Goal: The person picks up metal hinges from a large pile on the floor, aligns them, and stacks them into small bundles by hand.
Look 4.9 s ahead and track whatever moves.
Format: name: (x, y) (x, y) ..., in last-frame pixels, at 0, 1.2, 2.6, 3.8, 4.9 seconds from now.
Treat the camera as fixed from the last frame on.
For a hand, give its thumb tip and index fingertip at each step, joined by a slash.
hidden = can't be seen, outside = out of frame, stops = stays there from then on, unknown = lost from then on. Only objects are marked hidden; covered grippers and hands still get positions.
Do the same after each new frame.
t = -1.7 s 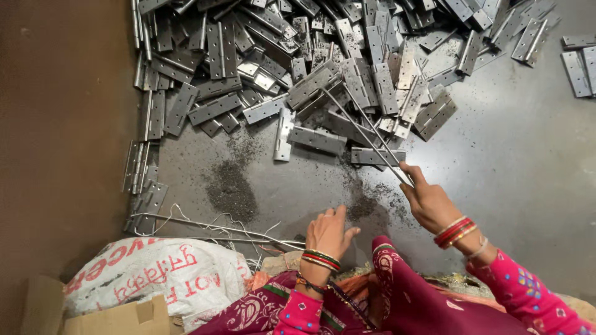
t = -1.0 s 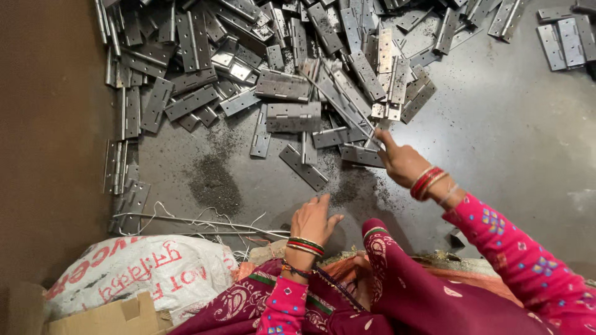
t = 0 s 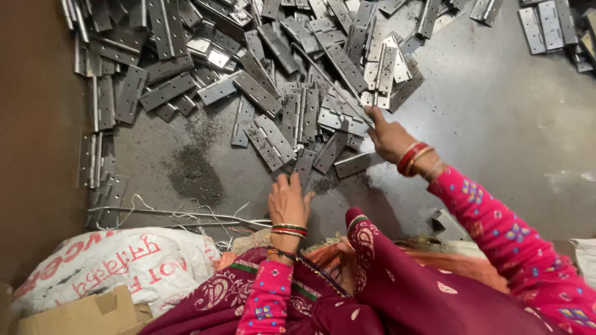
long metal tongs: (335, 79) (465, 109) stops
bundle of steel hinges: hidden hidden (301, 185) (274, 177) (281, 173)
steel hinge: (343, 114) (341, 117) (379, 134) (277, 126) hidden
left hand: (312, 197)/(296, 177) (293, 175)/(285, 174) (286, 161)/(297, 156) (257, 158)/(259, 156) (272, 153)/(267, 158)
right hand: (370, 131)/(370, 113) (351, 133)/(353, 121) (376, 144)/(384, 127) (299, 139)/(306, 141) (305, 126)/(320, 99)

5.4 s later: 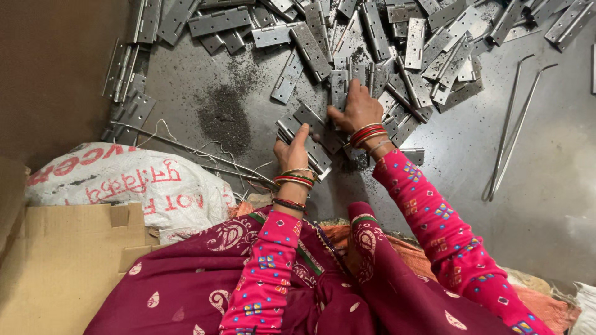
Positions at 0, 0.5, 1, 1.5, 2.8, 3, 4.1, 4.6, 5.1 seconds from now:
bundle of steel hinges: (304, 149) (297, 146) (294, 145) (292, 141) (292, 144) (281, 141) (301, 142) (295, 141) (301, 139)
steel hinge: (317, 126) (309, 120) (310, 125) (328, 108) (336, 120) (334, 135) hidden hidden hidden
steel hinge: (339, 88) (341, 85) (341, 85) (341, 85) (341, 85) (341, 85) (350, 86) (333, 120) hidden
left hand: (305, 125)/(300, 124) (300, 124)/(293, 125) (293, 121)/(291, 123) (280, 115)/(283, 126) (290, 121)/(283, 128) (277, 122)/(266, 139) (297, 116)/(293, 116) (285, 112)/(285, 113) (294, 116)/(298, 117)
right hand: (330, 109)/(354, 91) (311, 132)/(330, 116) (325, 119)/(327, 112) (347, 109)/(348, 98) (340, 129)/(342, 119) (339, 137)/(338, 128) (344, 112)/(357, 111) (351, 108)/(356, 114) (316, 166)/(332, 140)

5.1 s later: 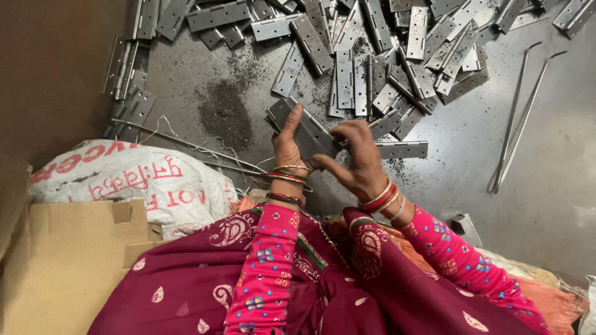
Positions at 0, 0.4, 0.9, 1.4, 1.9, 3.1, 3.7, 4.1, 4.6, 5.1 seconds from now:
bundle of steel hinges: (303, 133) (304, 136) (306, 136) (308, 133) (310, 133) (303, 133) (300, 133) (302, 133) (303, 132) (347, 146)
steel hinge: (371, 82) (371, 77) (369, 86) (327, 97) hidden hidden hidden hidden hidden hidden
steel hinge: (346, 78) (346, 78) (346, 78) (346, 78) (346, 78) (343, 80) (328, 92) (348, 75) (360, 87) (381, 149)
left hand: (295, 110)/(299, 111) (299, 114)/(295, 113) (299, 113)/(298, 114) (295, 109)/(303, 111) (297, 116)/(305, 111) (293, 113)/(300, 112) (291, 111)/(295, 110) (293, 112)/(296, 112) (301, 114)/(298, 109) (365, 143)/(357, 124)
right hand: (318, 160)/(334, 134) (354, 117)/(370, 103) (408, 80)/(406, 83) (356, 126)/(355, 124) (344, 101)/(362, 97) (354, 102)/(365, 88) (339, 113)/(345, 104) (354, 86)/(355, 80) (358, 97)/(362, 93) (386, 160)/(386, 150)

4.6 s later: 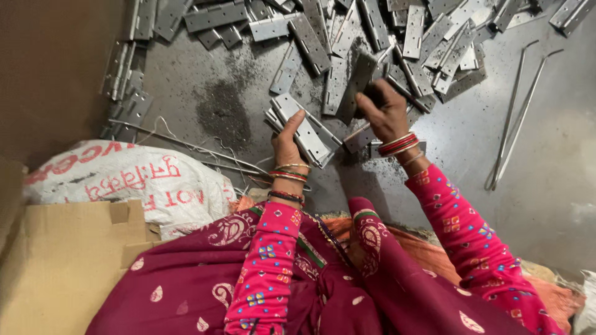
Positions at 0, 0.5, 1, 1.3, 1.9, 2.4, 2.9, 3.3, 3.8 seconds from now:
bundle of steel hinges: (302, 131) (345, 145) (369, 161) (377, 166) (369, 170) (400, 190) (376, 166) (444, 199) hidden
steel hinge: (358, 86) (380, 148) hidden hidden hidden hidden hidden hidden hidden
steel hinge: (396, 150) (396, 150) (396, 150) (396, 150) (396, 150) (396, 150) (396, 150) (396, 150) (383, 143)
left hand: (299, 113)/(297, 108) (364, 142)/(356, 123) (378, 183)/(364, 148) (386, 183)/(375, 153) (374, 183)/(374, 155) (404, 201)/(420, 159) (388, 175)/(379, 155) (490, 205)/(471, 171) (384, 168)/(394, 141)
right hand: (356, 96)/(360, 92) (385, 158)/(385, 149) (381, 191)/(385, 157) (387, 185)/(383, 164) (372, 185)/(379, 152) (398, 202)/(409, 167) (371, 180)/(372, 158) (453, 184)/(443, 175) (588, 131)/(573, 122)

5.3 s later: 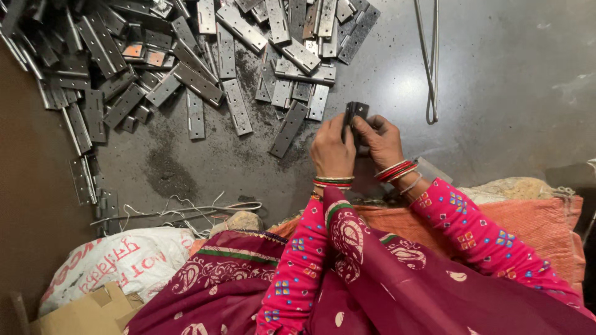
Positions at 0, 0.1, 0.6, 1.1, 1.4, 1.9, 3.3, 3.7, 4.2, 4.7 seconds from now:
bundle of steel hinges: hidden hidden hidden hidden hidden hidden (368, 147) (368, 148) (363, 147) (369, 135)
steel hinge: (355, 121) (360, 121) (369, 139) (371, 138) (371, 139) (369, 139) hidden hidden hidden hidden
steel hinge: (289, 129) (289, 129) (290, 121) (276, 124) (266, 127) (280, 147) hidden hidden hidden hidden
steel hinge: (282, 93) (282, 93) (282, 93) (282, 93) (282, 93) (282, 93) (279, 116) (261, 123) (283, 128) (354, 137)
left hand: (352, 130)/(347, 117) (356, 133)/(352, 122) (293, 136)/(279, 122) (269, 132)/(262, 131) (257, 137)/(248, 136) (277, 132)/(276, 128) (281, 142)/(257, 129) (256, 138)/(248, 131) (268, 141)/(254, 132) (335, 146)/(333, 141)
right hand: (360, 120)/(357, 124) (365, 116)/(361, 119) (363, 123)/(359, 122) (365, 126)/(363, 123) (366, 126)/(364, 123) (365, 123)/(360, 123) (357, 135)/(353, 130) (358, 136)/(354, 131) (357, 133)/(348, 134) (358, 132)/(354, 126)

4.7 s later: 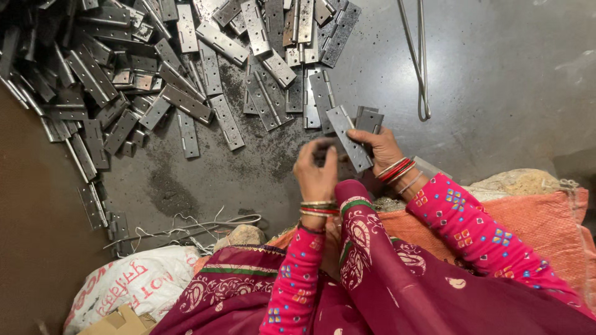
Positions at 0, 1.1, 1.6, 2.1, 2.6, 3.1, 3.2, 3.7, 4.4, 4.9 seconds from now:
bundle of steel hinges: (366, 133) (383, 119) (388, 111) (379, 123) (374, 127) (375, 132) (373, 133) (365, 139) (360, 142) (374, 130)
steel hinge: (323, 98) (312, 96) (329, 111) hidden hidden hidden hidden hidden hidden hidden
steel hinge: (311, 104) (311, 104) (311, 104) (311, 104) (308, 88) (327, 107) (329, 112) (343, 136) (341, 147) (315, 122)
left hand: (332, 147)/(330, 142) (317, 111)/(306, 102) (323, 119)/(320, 111) (322, 112)/(301, 103) (311, 108)/(301, 103) (327, 130)/(307, 115) (332, 134)/(315, 121) (344, 154)/(338, 137) (337, 164)/(336, 142) (324, 131)/(304, 109)
right hand: (354, 131)/(350, 125) (385, 109)/(375, 107) (385, 108)/(377, 96) (376, 114)/(367, 108) (371, 118)/(366, 112) (365, 122)/(365, 111) (363, 122)/(364, 112) (354, 128)/(354, 122) (348, 141)/(348, 128) (364, 120)/(362, 117)

